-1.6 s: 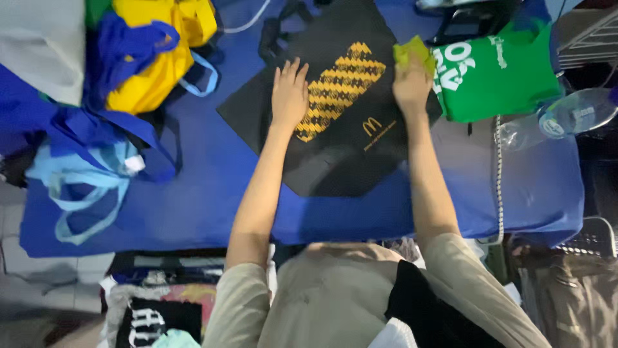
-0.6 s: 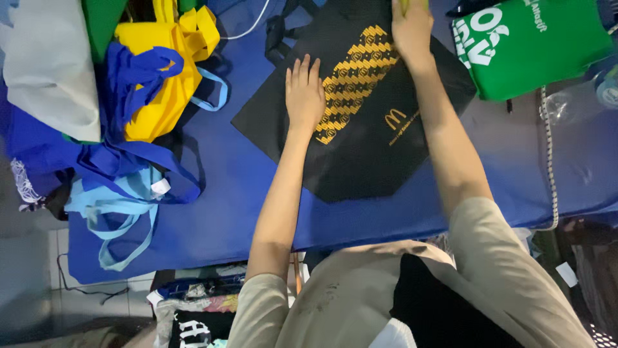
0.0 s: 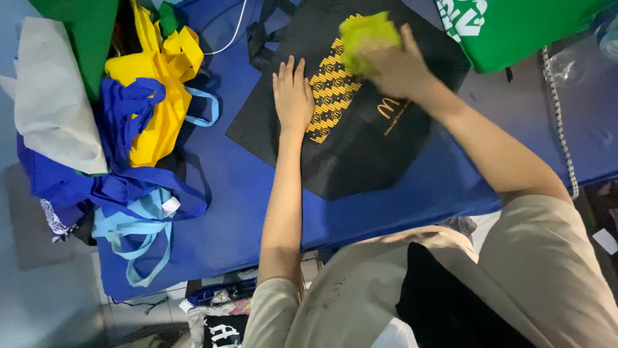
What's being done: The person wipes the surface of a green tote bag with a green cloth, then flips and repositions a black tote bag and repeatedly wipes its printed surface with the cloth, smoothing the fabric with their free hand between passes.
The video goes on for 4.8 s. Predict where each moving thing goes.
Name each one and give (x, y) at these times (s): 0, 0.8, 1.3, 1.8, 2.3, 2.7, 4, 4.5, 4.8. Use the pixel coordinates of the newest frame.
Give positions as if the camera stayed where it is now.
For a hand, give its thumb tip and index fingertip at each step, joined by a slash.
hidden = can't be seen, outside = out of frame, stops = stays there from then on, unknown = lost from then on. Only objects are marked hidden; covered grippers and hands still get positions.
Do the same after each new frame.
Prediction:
lime green cloth: (369, 41) (359, 117) (391, 103) (329, 186) (356, 122) (399, 148) (429, 100) (491, 143) (491, 143)
left hand: (306, 80)/(300, 60) (303, 81)/(298, 62) (305, 80)/(299, 61) (304, 81)/(300, 62) (305, 80)/(301, 61) (305, 82)/(301, 63) (349, 95)/(349, 73) (275, 94)/(258, 77) (276, 89)/(266, 75)
right hand: (366, 75)/(362, 48) (364, 148)/(362, 124) (400, 137)/(394, 116) (339, 216)/(321, 190) (360, 156)/(349, 122) (399, 177)/(389, 149) (423, 123)/(423, 106) (457, 87)/(480, 64) (456, 72)/(484, 43)

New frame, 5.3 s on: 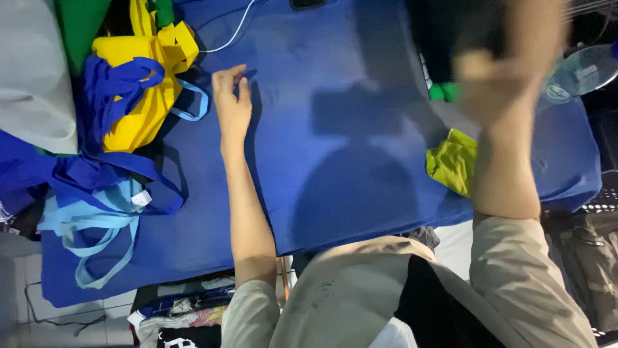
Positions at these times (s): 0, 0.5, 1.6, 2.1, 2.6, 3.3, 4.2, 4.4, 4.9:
black McDonald's tote bag: (454, 34) (331, 101) (305, 108) (308, 108) (289, 108) (292, 103) stops
lime green cloth: (454, 162) (454, 162) (459, 148) (409, 92) (380, 67) (384, 56) (320, 22) (383, 58) (388, 63)
left hand: (243, 80)/(242, 67) (206, 80)/(203, 68) (236, 114)/(219, 109) (340, 108)/(315, 75) (371, 82)/(368, 50) (366, 81)/(377, 65) (313, 43)/(316, 27) (368, 84)/(382, 70) (388, 95)/(391, 81)
right hand: (479, 41)/(474, 5) (327, 201)/(311, 172) (464, 149)/(474, 126) (417, 89)/(419, 65) (387, 64)/(384, 51) (395, 64)/(392, 49) (393, 59)/(396, 47) (399, 57)/(395, 43) (394, 57)/(396, 43)

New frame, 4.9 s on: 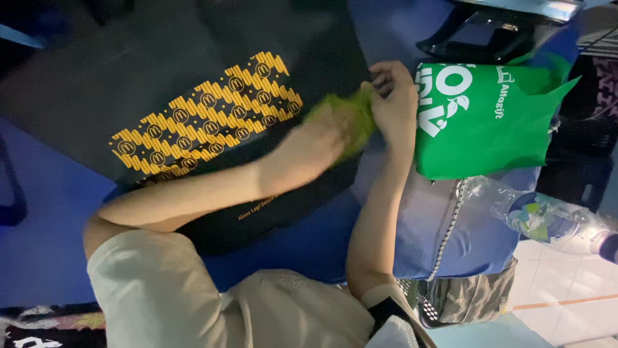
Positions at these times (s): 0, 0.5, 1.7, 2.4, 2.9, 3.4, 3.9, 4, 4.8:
black McDonald's tote bag: (212, 118) (213, 119) (209, 116) (226, 110) (231, 111) (231, 107) (229, 107) (229, 106) (234, 110)
lime green cloth: (348, 121) (304, 28) (313, 45) (345, 117) (311, 32) (283, 30) (284, 36) (277, 37) (301, 63)
left hand: (337, 147)/(347, 129) (281, 65)/(292, 50) (286, 85)/(301, 71) (315, 131)/(335, 119) (284, 59)/(294, 44) (265, 29)/(268, 16) (267, 33)/(266, 29) (264, 39)/(267, 21) (261, 80)/(285, 59)
right hand: (365, 85)/(374, 69) (364, 86)/(374, 72) (364, 85)/(374, 72) (377, 89)/(392, 76) (378, 85)/(395, 74) (381, 79)/(391, 80) (370, 61)/(383, 58) (371, 62)/(382, 58) (376, 67)/(383, 62)

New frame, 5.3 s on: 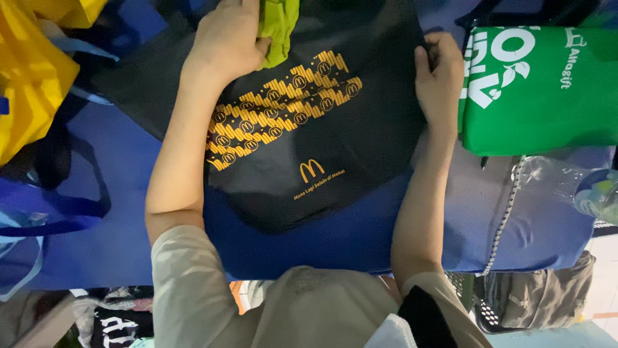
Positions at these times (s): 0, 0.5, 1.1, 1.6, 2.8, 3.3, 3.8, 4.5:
black McDonald's tote bag: (278, 106) (277, 107) (275, 107) (270, 104) hidden hidden (277, 108) (294, 114)
lime green cloth: (277, 29) (253, 21) (271, 29) (251, 21) (334, 103) hidden hidden (278, 51)
left hand: (265, 38)/outside (230, 21)/outside (242, 38)/(244, 1) (220, 30)/(224, 5) (330, 116)/(340, 105) unknown

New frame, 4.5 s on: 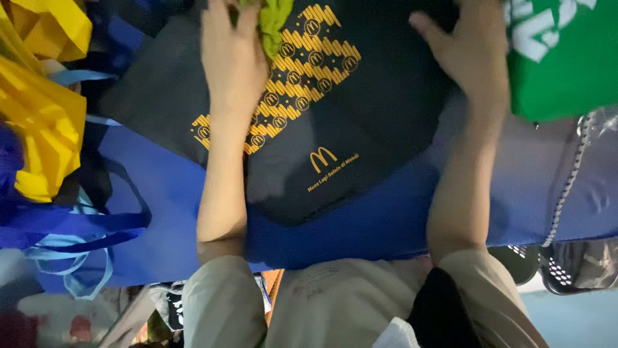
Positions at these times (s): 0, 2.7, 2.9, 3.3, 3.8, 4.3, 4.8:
lime green cloth: (272, 23) (334, 179) (303, 202) (360, 62) (246, 26) (244, 15) (247, 11)
left hand: (247, 33)/(254, 2) (308, 192)/(327, 190) (279, 212)/(303, 205) (339, 92)/(357, 74) (240, 49)/(240, 22) (240, 45)/(237, 16) (241, 44)/(239, 13)

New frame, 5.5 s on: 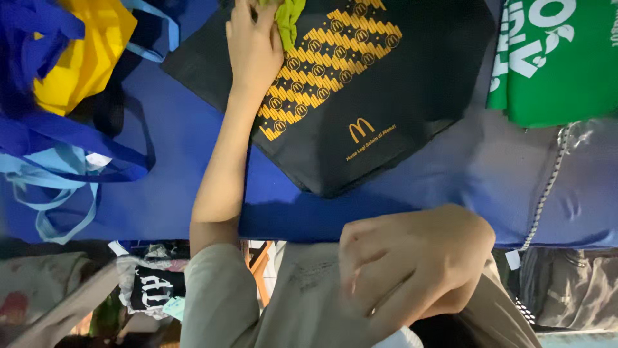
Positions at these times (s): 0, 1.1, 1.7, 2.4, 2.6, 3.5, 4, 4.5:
lime green cloth: (286, 17) (257, 3) (235, 50) (322, 69) (321, 66) (310, 130) (289, 121) (345, 189)
left hand: (272, 26)/(277, 0) (256, 39)/(260, 2) (214, 63)/(231, 38) outside (267, 3)/outside unknown
right hand: (393, 326)/(378, 337) (342, 102)/(355, 23) (343, 97)/(359, 14) (364, 64)/(359, 13) (300, 94)/(286, 60) (299, 143)/(296, 108) (275, 159)/(264, 127) (349, 208)/(341, 182)

